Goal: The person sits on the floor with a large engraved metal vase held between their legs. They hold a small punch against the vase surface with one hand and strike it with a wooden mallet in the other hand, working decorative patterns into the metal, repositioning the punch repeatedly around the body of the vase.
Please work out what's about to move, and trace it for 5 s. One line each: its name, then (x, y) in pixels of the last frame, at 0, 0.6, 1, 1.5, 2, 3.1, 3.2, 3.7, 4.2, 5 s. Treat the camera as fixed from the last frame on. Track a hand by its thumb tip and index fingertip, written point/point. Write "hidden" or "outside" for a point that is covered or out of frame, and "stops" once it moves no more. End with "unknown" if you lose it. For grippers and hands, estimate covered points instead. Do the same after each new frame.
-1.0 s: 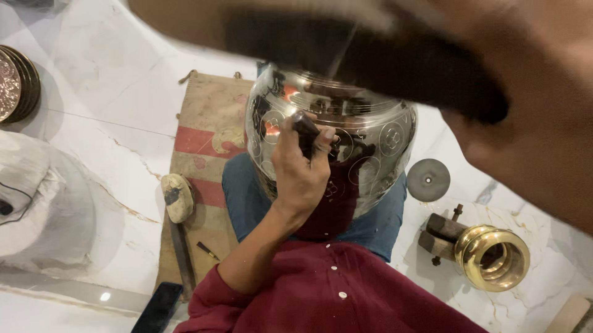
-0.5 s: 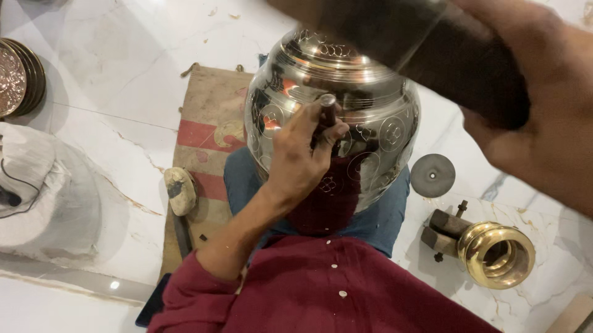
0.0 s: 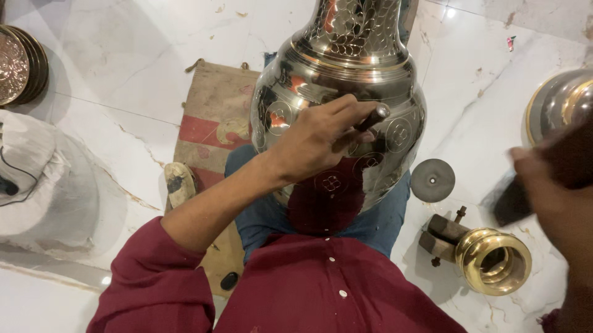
small metal punch: (372, 119) (405, 167) (401, 75) (395, 125) (376, 105) (296, 143) (296, 141) (297, 120) (294, 126) (334, 96)
flat wooden mallet: (551, 166) (486, 224) (491, 197) (541, 188) (540, 118) (274, 90) (216, 75) (363, 29) (316, 77) (438, 61)
left hand: (370, 138)/(381, 107) (382, 164)/(396, 166) (392, 109)/(420, 80) (374, 141)/(413, 117) (365, 126)/(389, 98) (320, 134)/(303, 124) (318, 135)/(302, 122) (321, 124)/(301, 114) (317, 117)/(298, 108) (341, 121)/(344, 90)
right hand: (522, 162)/(539, 154) (449, 215)/(475, 219) (437, 218)/(498, 203) (473, 201)/(532, 179) (477, 158)/(544, 104) (371, 97)/(295, 8) (392, 101)/(309, 34) (376, 109)/outside (396, 59)/(331, 27) (466, 118)/(484, 50)

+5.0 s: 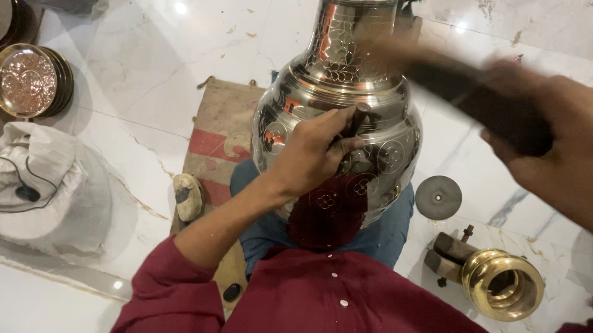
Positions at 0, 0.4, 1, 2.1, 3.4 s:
large engraved metal vase: (338, 125) (338, 125) (338, 125) (338, 125) (344, 136)
small metal punch: (356, 120) (394, 160) (402, 155) (235, 244) hidden
flat wooden mallet: (459, 88) (521, 204) (449, 206) hidden hidden
left hand: (362, 144)/(365, 114) (375, 173)/(404, 154) (384, 173)/(421, 148) (239, 230)/(248, 227) (321, 221)/(335, 205)
right hand: (488, 143)/(505, 79) (461, 203)/(506, 184) (428, 237)/(464, 206) (407, 236)/(411, 232) (435, 225)/(428, 195)

